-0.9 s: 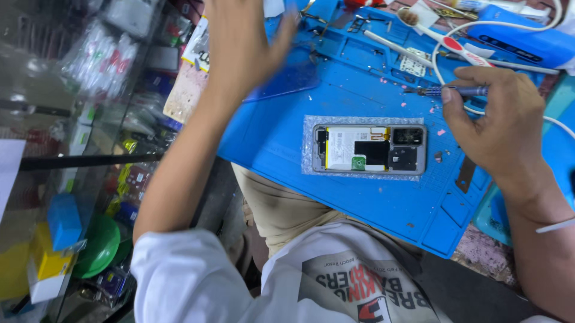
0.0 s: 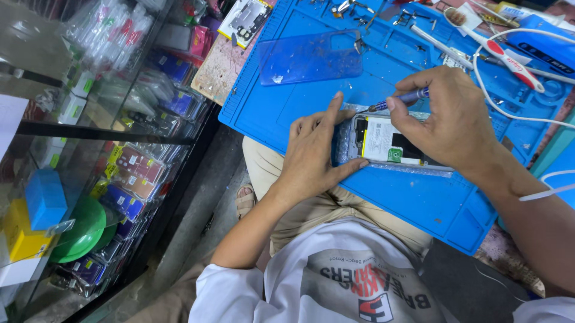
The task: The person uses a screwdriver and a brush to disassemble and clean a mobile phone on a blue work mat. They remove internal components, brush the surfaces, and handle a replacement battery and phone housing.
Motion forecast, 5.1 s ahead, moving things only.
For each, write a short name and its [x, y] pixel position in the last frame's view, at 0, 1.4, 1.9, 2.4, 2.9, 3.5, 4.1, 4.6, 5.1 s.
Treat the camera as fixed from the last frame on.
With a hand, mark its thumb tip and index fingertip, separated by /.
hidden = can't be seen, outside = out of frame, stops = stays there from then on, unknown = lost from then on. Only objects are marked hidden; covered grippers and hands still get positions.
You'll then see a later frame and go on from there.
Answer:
blue precision screwdriver: [398, 100] [372, 115] [374, 112] [375, 109] [377, 106] [482, 76] [481, 73] [476, 79] [482, 83]
left hand: [364, 168]/[333, 92] [362, 134]/[362, 122] [345, 126]/[345, 114] [346, 127]/[345, 115] [350, 121]/[350, 112] [354, 124]/[351, 119] [350, 115]/[340, 115] [348, 122]/[350, 118] [354, 127]/[349, 118]
right hand: [392, 104]/[409, 89] [364, 115]/[361, 91] [351, 117]/[344, 87] [353, 120]/[349, 92] [380, 101]/[383, 86] [489, 71]/[502, 59] [497, 79]/[499, 75] [494, 87]/[491, 80] [494, 89]/[498, 81]

